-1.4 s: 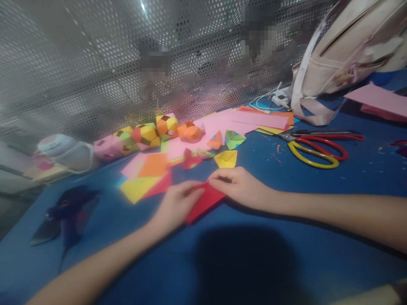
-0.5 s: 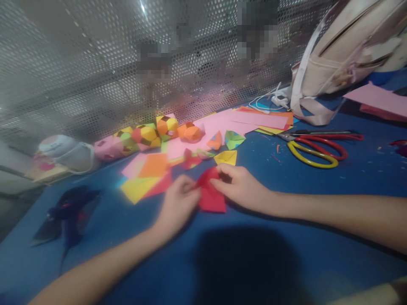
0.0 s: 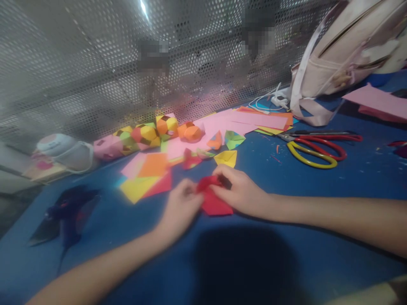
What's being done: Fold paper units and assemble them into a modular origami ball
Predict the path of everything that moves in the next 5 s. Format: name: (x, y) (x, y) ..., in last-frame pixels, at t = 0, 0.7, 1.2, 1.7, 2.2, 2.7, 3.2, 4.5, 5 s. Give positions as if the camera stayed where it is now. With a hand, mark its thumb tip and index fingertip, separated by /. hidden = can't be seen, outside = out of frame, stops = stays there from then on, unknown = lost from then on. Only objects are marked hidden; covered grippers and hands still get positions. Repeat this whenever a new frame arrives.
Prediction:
red folded paper unit: (214, 198) (214, 203) (214, 205) (215, 204) (217, 206) (217, 205) (215, 203) (221, 212) (222, 215)
left hand: (203, 194)/(194, 197) (204, 195)/(196, 197) (202, 197)/(195, 198) (205, 195)/(200, 195) (206, 194)/(210, 192) (206, 191)/(212, 187) (204, 192)/(212, 189) (205, 194)/(216, 194) (206, 197)/(215, 196)
right hand: (214, 186)/(216, 187) (218, 187)/(217, 195) (213, 192)/(213, 196) (211, 188)/(209, 192) (212, 187)/(210, 193) (214, 186)/(211, 192) (213, 187)/(210, 190) (212, 191)/(210, 195) (212, 195)/(211, 200)

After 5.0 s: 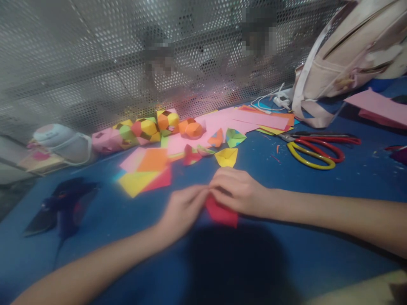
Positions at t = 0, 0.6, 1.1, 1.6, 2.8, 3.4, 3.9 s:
red folded paper unit: (221, 211) (218, 199) (211, 192) (206, 189) (212, 200) (209, 197) (207, 201)
left hand: (206, 193)/(214, 192) (205, 188)/(208, 184) (201, 185)/(199, 187) (206, 187)/(201, 189) (207, 188)/(209, 187) (203, 184)/(207, 187) (202, 184)/(203, 194)
right hand: (212, 191)/(211, 196) (211, 185)/(214, 190) (211, 180)/(209, 185) (209, 184)/(213, 183) (212, 183)/(211, 185) (212, 183)/(213, 190) (211, 187)/(216, 195)

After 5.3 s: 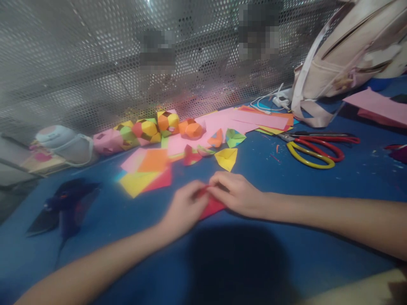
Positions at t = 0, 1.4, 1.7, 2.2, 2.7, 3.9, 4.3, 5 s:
red folded paper unit: (212, 204) (210, 196) (207, 194) (207, 198) (210, 192) (200, 184) (200, 181) (202, 177)
yellow folded paper unit: (226, 158) (226, 158) (226, 158) (226, 158) (226, 158) (226, 158) (218, 162) (208, 188)
left hand: (208, 194)/(211, 198) (202, 192)/(200, 192) (200, 191)/(198, 189) (201, 196)/(200, 193) (205, 187)/(212, 187) (199, 181)/(200, 178) (197, 180)/(199, 174) (202, 187)/(207, 173)
right hand: (210, 188)/(212, 193) (210, 184)/(217, 193) (209, 190)/(218, 196) (208, 192)/(214, 198) (211, 185)/(221, 196) (229, 147)/(229, 147) (221, 155)/(224, 160) (211, 178)/(214, 179)

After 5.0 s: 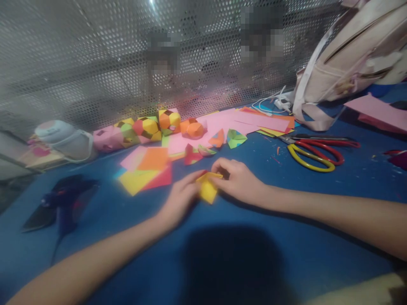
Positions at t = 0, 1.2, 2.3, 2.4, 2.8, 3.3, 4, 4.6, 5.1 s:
red folded paper unit: (203, 176) hidden hidden hidden (200, 187) (213, 183) (209, 179) hidden hidden
left hand: (203, 186)/(208, 173) (203, 185)/(205, 183) (203, 183)/(203, 178) (205, 183)/(204, 178) (202, 180)/(209, 179) (201, 182)/(201, 178) (203, 182)/(203, 181) (204, 184)/(202, 182) (205, 185)/(204, 185)
right hand: (212, 178)/(214, 179) (209, 182)/(211, 187) (210, 179)/(214, 187) (211, 181)/(217, 188) (215, 179)/(224, 186) (209, 185)/(218, 190) (209, 184)/(217, 188) (208, 182)/(211, 185) (208, 182)/(212, 187)

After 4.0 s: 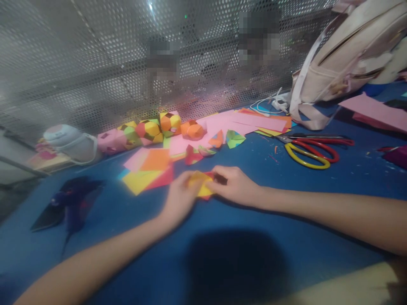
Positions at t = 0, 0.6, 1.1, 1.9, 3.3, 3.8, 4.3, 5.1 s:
yellow folded paper unit: (203, 185) (204, 190) (206, 192) (211, 191) hidden hidden (78, 277) (183, 189)
dark blue hot glue gun: (72, 201) (72, 201) (72, 201) (72, 201) (72, 201) hidden hidden (210, 194)
left hand: (203, 181)/(203, 180) (204, 182)/(203, 181) (205, 184)/(204, 184) (206, 185)/(211, 184) unknown
right hand: (209, 182)/(217, 186) (208, 180)/(211, 183) (208, 180)/(212, 185) (216, 171)/(214, 182) (50, 236)/(85, 214) unknown

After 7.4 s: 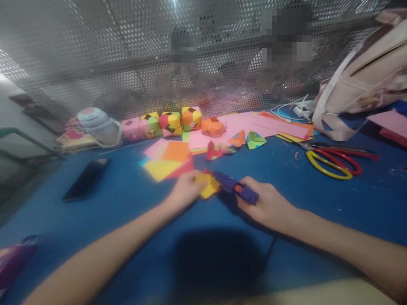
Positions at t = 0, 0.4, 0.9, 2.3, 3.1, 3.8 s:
red folded paper unit: (207, 174) (208, 173) (207, 172) (215, 185) (221, 198) (226, 198)
yellow folded paper unit: (209, 186) (208, 186) (208, 185) (206, 182) (224, 215) (228, 216)
dark blue hot glue gun: (237, 188) (235, 189) (236, 188) (244, 180) (242, 172) (242, 172)
left hand: (208, 183)/(207, 183) (209, 182)/(209, 183) (207, 183)/(207, 182) (207, 181)/(207, 179) (230, 208)/(227, 209) (222, 201)/(220, 207)
right hand: (239, 196)/(236, 195) (238, 197)/(235, 196) (240, 195)/(238, 196) (240, 187)/(243, 190) (236, 209)/(235, 204) (233, 207)/(236, 210)

